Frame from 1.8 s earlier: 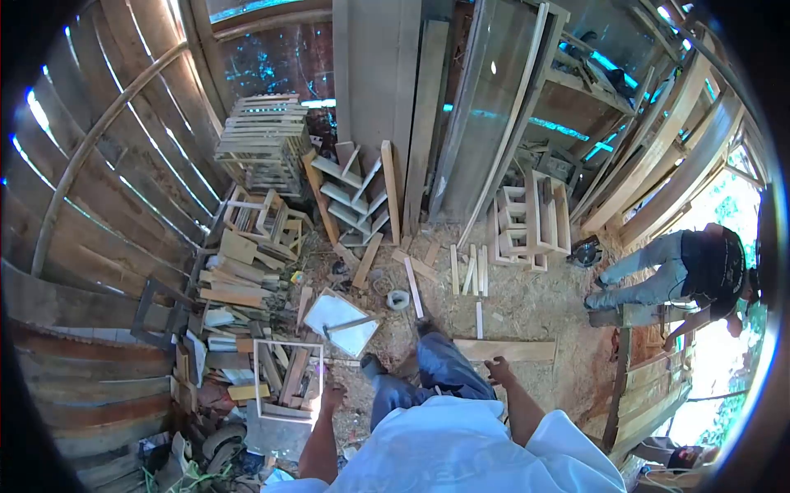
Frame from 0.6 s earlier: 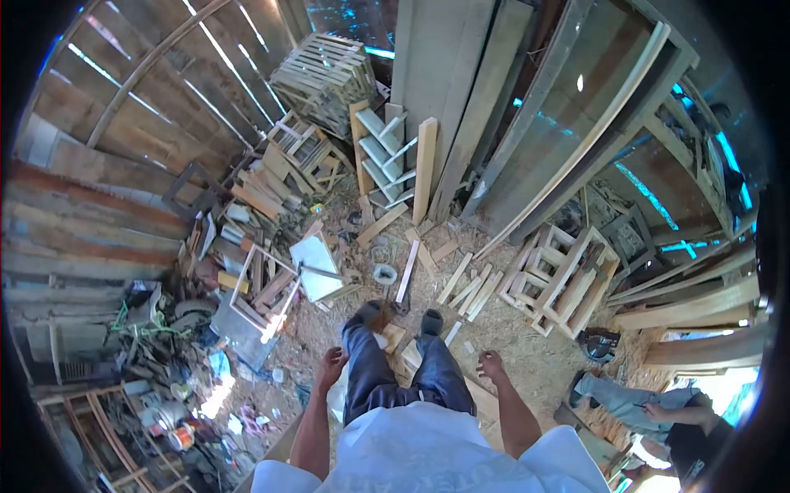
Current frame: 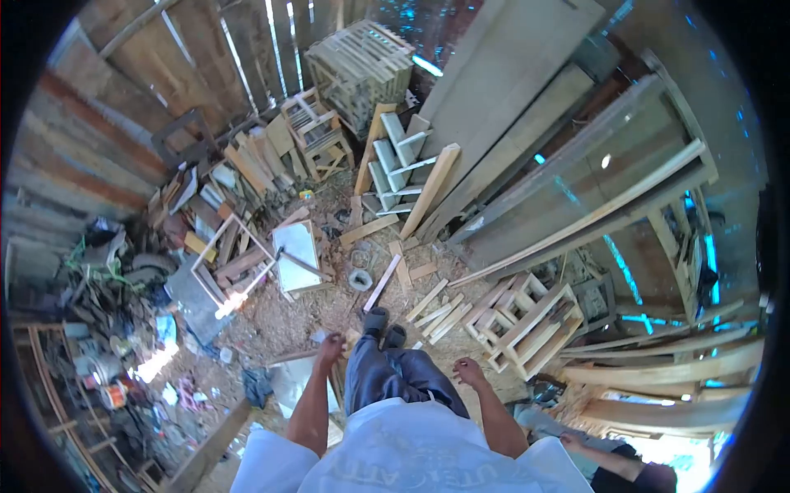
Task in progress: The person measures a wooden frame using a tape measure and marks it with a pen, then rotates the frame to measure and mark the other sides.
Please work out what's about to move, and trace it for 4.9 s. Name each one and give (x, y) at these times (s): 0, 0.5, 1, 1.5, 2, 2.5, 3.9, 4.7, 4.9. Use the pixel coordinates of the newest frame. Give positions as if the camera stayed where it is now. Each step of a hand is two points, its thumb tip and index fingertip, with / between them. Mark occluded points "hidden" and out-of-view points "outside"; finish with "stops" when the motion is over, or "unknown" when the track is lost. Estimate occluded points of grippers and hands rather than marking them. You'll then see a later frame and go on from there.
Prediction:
black pen: hidden hidden hidden hidden hidden hidden (377, 391) (275, 278) (251, 257)
left hand: (346, 336)/(342, 335) (341, 359)/(336, 359) (374, 383)/(366, 380) (402, 424)/(400, 425) (436, 368)/(435, 368) (436, 343)/(431, 342) (358, 392)/(362, 387) (260, 304)/(264, 302) (229, 289)/(234, 288)
right hand: (455, 361)/(455, 362) (444, 337)/(445, 335) (473, 355)/(472, 352) (480, 377)/(478, 375) (462, 349)/(460, 348) (449, 333)/(450, 328) (388, 390)/(392, 394) (266, 294)/(268, 296) (242, 266)/(244, 274)

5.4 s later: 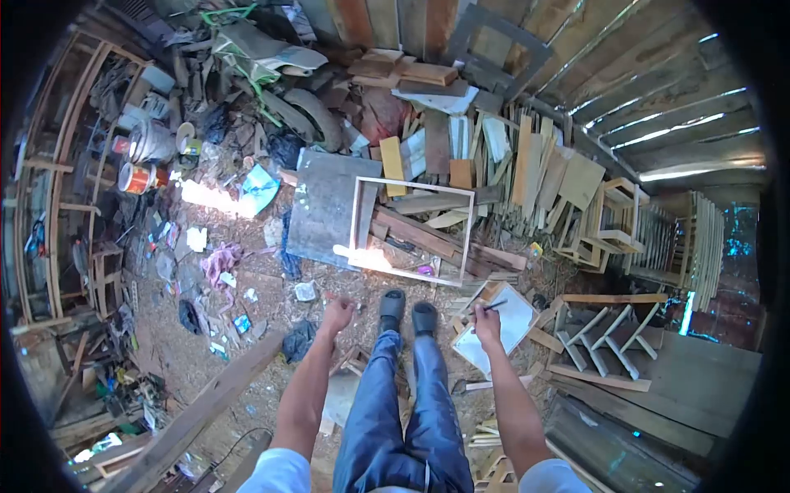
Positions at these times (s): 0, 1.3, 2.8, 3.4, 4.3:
rectangular wooden frame: (411, 230) (443, 244) (492, 325) (509, 382) (515, 376)
black pen: (492, 306) (500, 290) hidden (493, 437) (501, 421)
wooden-handled hammer: (495, 344) (495, 344) (495, 348) (514, 413) (512, 401)
left hand: (353, 299)/(353, 301) (352, 229)/(352, 233) (449, 259)/(443, 260) (506, 323)/(497, 321) (514, 345)/(509, 338)
right hand: (476, 303)/(471, 309) (495, 295)/(501, 291) (498, 379)/(499, 382) (494, 428)/(487, 429) (499, 417)/(500, 417)

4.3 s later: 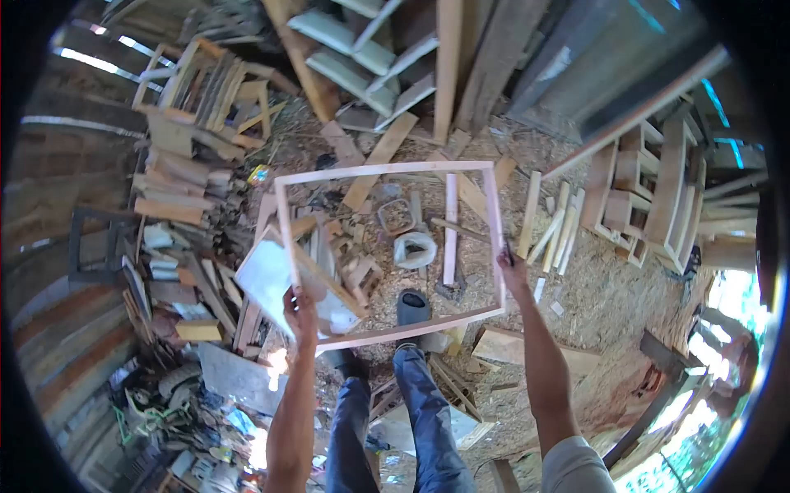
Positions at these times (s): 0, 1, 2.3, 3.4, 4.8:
rectangular wooden frame: (393, 253) (298, 305) (276, 298) (314, 292) (295, 293)
black pen: (509, 254) (401, 322) (355, 342) (381, 351) (375, 319)
left hand: (299, 288)/(300, 285) (219, 336)/(218, 331) (263, 379)/(264, 371) (232, 296)/(238, 292) (221, 306)/(230, 309)
right hand: (498, 257)/(499, 254) (379, 328)/(398, 312) (344, 350)/(355, 335) (363, 361)/(369, 350) (365, 321)/(367, 317)

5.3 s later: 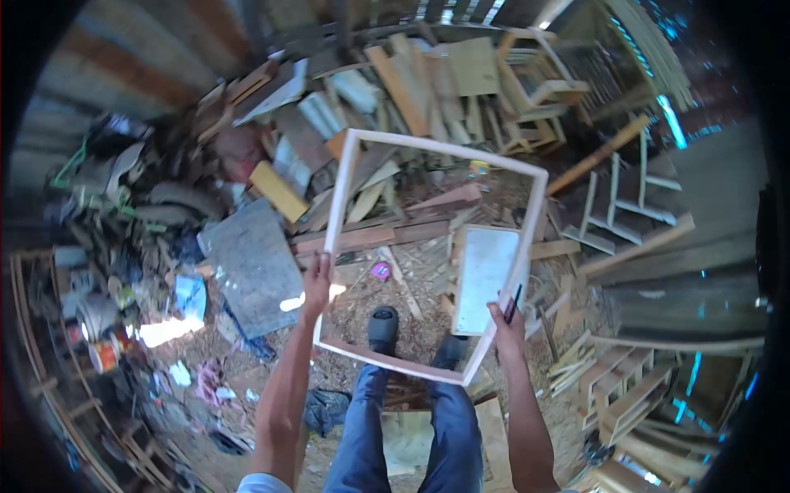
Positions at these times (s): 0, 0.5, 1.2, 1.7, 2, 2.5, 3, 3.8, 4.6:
rectangular wooden frame: (430, 254) (343, 250) (348, 239) (348, 254) (345, 242) (345, 242) (345, 242) (331, 230) (360, 237)
black pen: (513, 303) (402, 232) (397, 233) (394, 234) (374, 250) (387, 247) (379, 229) (360, 189) (374, 234)
purple tape measure: (381, 271) (381, 271) (381, 271) (381, 271) (380, 272) (383, 267) (370, 208) (374, 213) (365, 225)
left hand: (325, 255)/(328, 254) (290, 287)/(294, 289) (297, 253)/(295, 249) (360, 265)/(361, 258) (358, 270)/(357, 267) (378, 268)/(378, 265) (351, 203)/(351, 196) (261, 214)/(259, 211) (299, 267)/(297, 269)
right hand: (493, 304)/(497, 294) (394, 247)/(401, 244) (397, 221)/(400, 216) (393, 247)/(398, 250) (375, 265)/(379, 264) (382, 258)/(387, 255) (371, 198)/(365, 204) (358, 203)/(365, 206) (361, 214)/(356, 220)

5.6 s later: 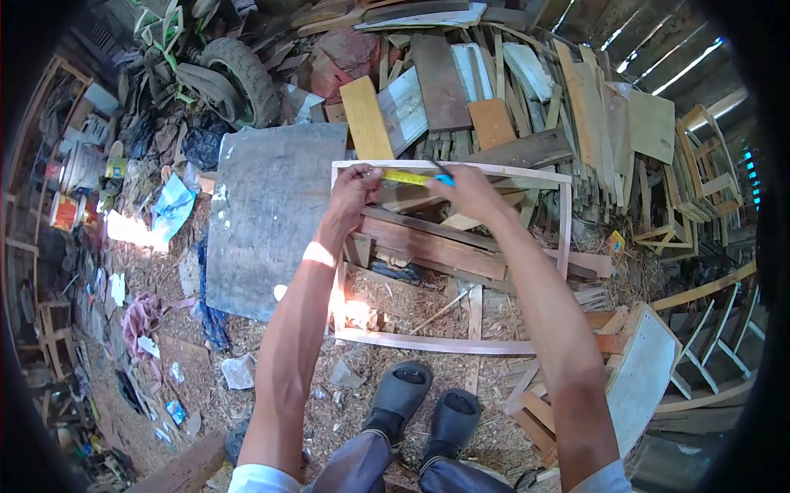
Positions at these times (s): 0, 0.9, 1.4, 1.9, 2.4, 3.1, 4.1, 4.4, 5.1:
black pen: (441, 169) (532, 178) (532, 178) (539, 173) (535, 166) (582, 162) (576, 168) (572, 170) (571, 175)
purple tape measure: (442, 182) (525, 219) (528, 223) (537, 219) (538, 210) (590, 197) (586, 200) (581, 195) (575, 193)
left hand: (383, 175)/(379, 177) (340, 170)/(342, 172) (390, 179)/(397, 180) (398, 179)/(403, 181) (399, 173)/(405, 175) (400, 169)/(402, 168) stops
right hand: (431, 187)/(445, 183) (518, 204)/(527, 201) (518, 209)/(525, 208) (527, 204)/(531, 208) (524, 197)/(532, 200) (576, 183)/(579, 181) (571, 183)/(576, 185) (568, 183)/(576, 185) (566, 182)/(574, 178)

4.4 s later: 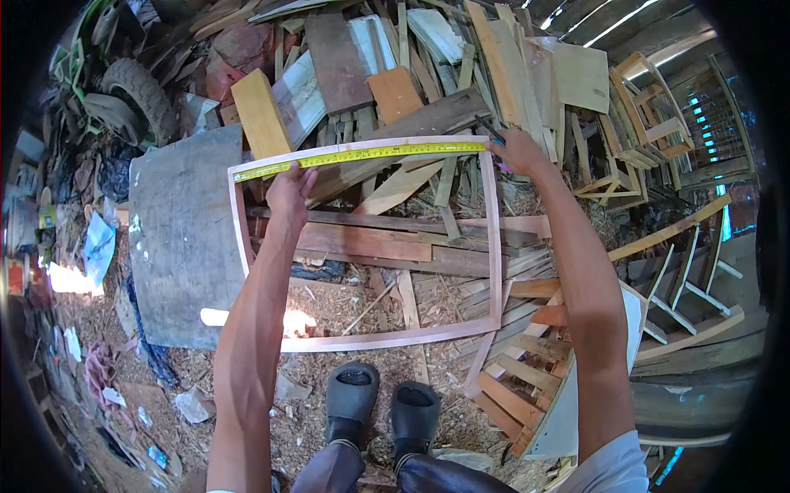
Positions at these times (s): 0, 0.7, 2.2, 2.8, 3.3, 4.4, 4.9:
black pen: (491, 131) (490, 136) (498, 135) (503, 136) (507, 125) (511, 89) (523, 101)
purple tape measure: (501, 157) (497, 155) (504, 163) (502, 145) stops
right hand: (487, 145)/(499, 146) (486, 144)/(495, 139) (492, 142)/(502, 134) (499, 154)/(508, 137) (501, 137)/(509, 133) (510, 99)/(515, 105) (519, 85)/(515, 107)

